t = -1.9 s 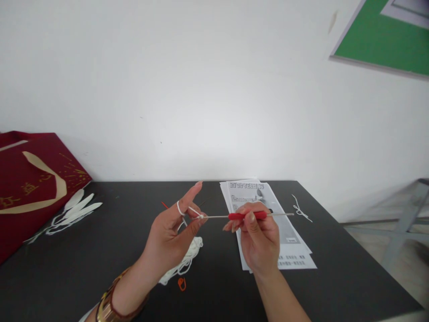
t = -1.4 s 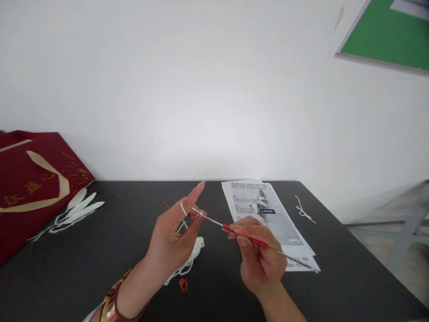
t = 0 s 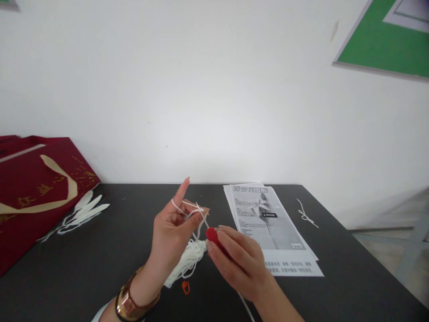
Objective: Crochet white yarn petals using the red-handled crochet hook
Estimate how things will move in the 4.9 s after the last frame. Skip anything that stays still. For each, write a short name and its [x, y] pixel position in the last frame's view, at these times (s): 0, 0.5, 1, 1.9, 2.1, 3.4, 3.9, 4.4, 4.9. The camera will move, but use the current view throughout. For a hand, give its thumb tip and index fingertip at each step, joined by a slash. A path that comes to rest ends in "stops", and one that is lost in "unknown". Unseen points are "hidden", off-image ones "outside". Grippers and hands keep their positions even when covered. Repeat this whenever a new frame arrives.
red-handled crochet hook: [216, 240] [236, 244] [256, 238] [240, 216] [236, 216] [229, 212] [227, 215] [229, 217] [230, 224]
white crocheted yarn petal: [200, 223] [199, 219] [204, 222] [208, 225] [210, 224] [219, 228] [208, 232] [212, 230] [206, 228]
left hand: [203, 210]/[187, 180] [203, 210]/[189, 177] [208, 223]/[202, 185] [214, 229]/[219, 208] [215, 227]/[221, 201] [217, 218]/[207, 192] [217, 217]/[210, 191] [215, 213]/[202, 191] [210, 211]/[201, 184]
right hand: [216, 252]/[206, 246] [233, 243]/[223, 237] [250, 237]/[243, 234] [249, 208]/[242, 211] [244, 208]/[238, 211] [234, 207]/[231, 208] [233, 209]/[228, 211] [230, 215]/[225, 214] [228, 224]/[223, 222]

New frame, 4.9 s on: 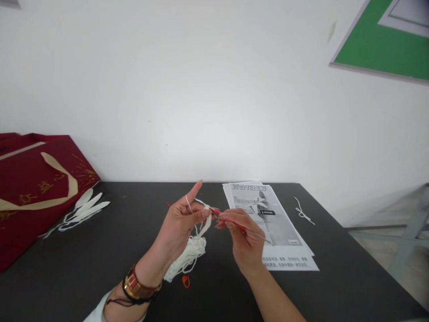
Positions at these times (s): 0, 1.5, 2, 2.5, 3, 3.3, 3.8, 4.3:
red-handled crochet hook: [229, 220] [247, 217] [247, 215] [225, 212] [223, 210] [220, 210] stops
white crocheted yarn petal: [206, 224] [199, 226] [198, 229] [207, 227] [207, 217] [203, 225] [204, 228] [209, 226]
left hand: [210, 208]/[202, 181] [204, 220]/[204, 188] [203, 224]/[208, 197] [216, 220]/[215, 195] [215, 216]/[216, 201] [213, 213]/[212, 196] [214, 220]/[215, 201] [214, 223]/[219, 202]
right hand: [228, 220]/[223, 217] [248, 217]/[245, 215] [251, 215]/[247, 215] [232, 206]/[226, 206] [229, 204]/[224, 206] [227, 204]/[222, 206] [225, 206]/[221, 207] [224, 207]/[221, 208]

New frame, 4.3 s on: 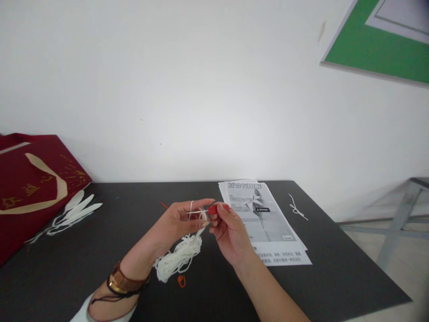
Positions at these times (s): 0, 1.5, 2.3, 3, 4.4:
red-handled crochet hook: [213, 209] [221, 218] [215, 212] [216, 208] [223, 211]
white crocheted yarn petal: [203, 224] [213, 228] [207, 218] [201, 212] [216, 223]
left hand: [208, 221]/[213, 200] [189, 200]/[195, 187] [213, 224]/[212, 189] [205, 211]/[195, 181] [210, 213]/[203, 185]

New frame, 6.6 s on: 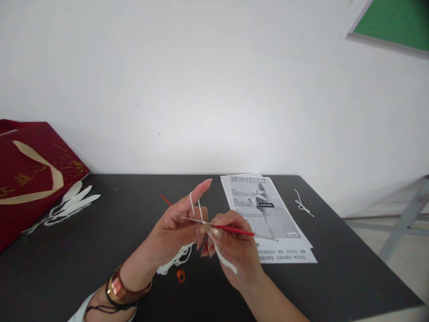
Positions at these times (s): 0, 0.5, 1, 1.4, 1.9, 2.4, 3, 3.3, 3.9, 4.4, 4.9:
red-handled crochet hook: [229, 229] [229, 229] [231, 232] [231, 234] [240, 232] [230, 213] [226, 211] [227, 212] [232, 210] [240, 212] [246, 211]
white crocheted yarn petal: [219, 251] [218, 250] [219, 252] [218, 253] [221, 244] [211, 228] [196, 223] [197, 221] [200, 219] stops
left hand: [203, 227]/[206, 182] [198, 227]/[200, 180] [199, 224]/[206, 181] [199, 224]/[208, 181] [216, 223]/[207, 179] [207, 210]/[196, 177] [202, 207]/[191, 175] [204, 211]/[195, 174] [208, 215]/[200, 177] [206, 218]/[197, 178] [204, 216]/[195, 177]
right hand: [211, 233]/[218, 228] [216, 232]/[223, 227] [215, 235]/[222, 229] [215, 235]/[223, 231] [219, 228]/[227, 224] [226, 211]/[223, 205] [223, 213]/[221, 205] [226, 211]/[222, 204] [232, 205]/[230, 208] [238, 208]/[238, 211] [243, 207]/[242, 212]

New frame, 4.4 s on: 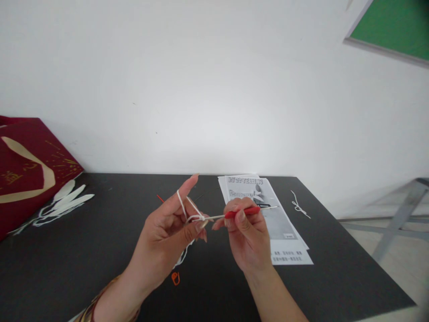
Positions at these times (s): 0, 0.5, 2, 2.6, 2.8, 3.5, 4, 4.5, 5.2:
red-handled crochet hook: [240, 213] [247, 212] [251, 219] [253, 220] [253, 220] [257, 227] [256, 239] [232, 257] [240, 235]
white crocheted yarn petal: [200, 220] [200, 219] [198, 216] [199, 216] [199, 215] [200, 213] [201, 212] [199, 208] [195, 228]
left hand: [205, 219]/[196, 178] [203, 217]/[194, 176] [204, 213]/[193, 174] [205, 211]/[193, 174] [205, 212]/[192, 174] [208, 211]/[193, 176] [208, 210]/[193, 176] [202, 207]/[189, 175] [206, 204]/[186, 174]
right hand: [238, 209]/[239, 212] [244, 208]/[243, 213] [246, 216]/[245, 218] [246, 218]/[247, 218] [247, 218]/[246, 218] [243, 223]/[241, 221] [235, 232]/[233, 229] [221, 248]/[212, 236] [225, 230]/[218, 225]

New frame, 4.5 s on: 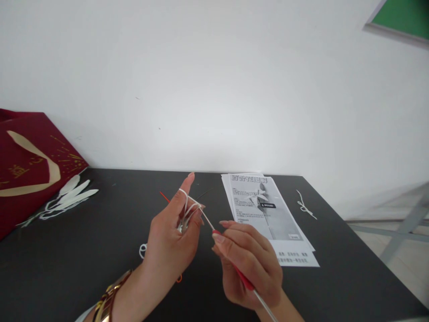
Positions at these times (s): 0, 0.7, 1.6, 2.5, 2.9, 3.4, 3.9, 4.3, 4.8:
red-handled crochet hook: [233, 263] [242, 240] [237, 216] [234, 213] [229, 244] [238, 239] [260, 222] [260, 221] [262, 229]
white crocheted yarn petal: [200, 208] [195, 229] [200, 229] [199, 221] [198, 224] [200, 222] [201, 219] [200, 231] [199, 240]
left hand: [203, 207]/[190, 174] [207, 205]/[187, 172] [207, 211]/[196, 173] [210, 208]/[186, 171] [208, 213]/[184, 176] [210, 209]/[184, 171] [210, 215]/[198, 174] [209, 232]/[211, 185] [206, 243]/[217, 194]
right hand: [222, 252]/[212, 241] [227, 232]/[219, 228] [231, 213]/[231, 212] [231, 211]/[230, 209] [218, 234]/[211, 230] [222, 231]/[220, 225] [252, 219]/[249, 218] [256, 217]/[256, 220] [260, 229]/[257, 229]

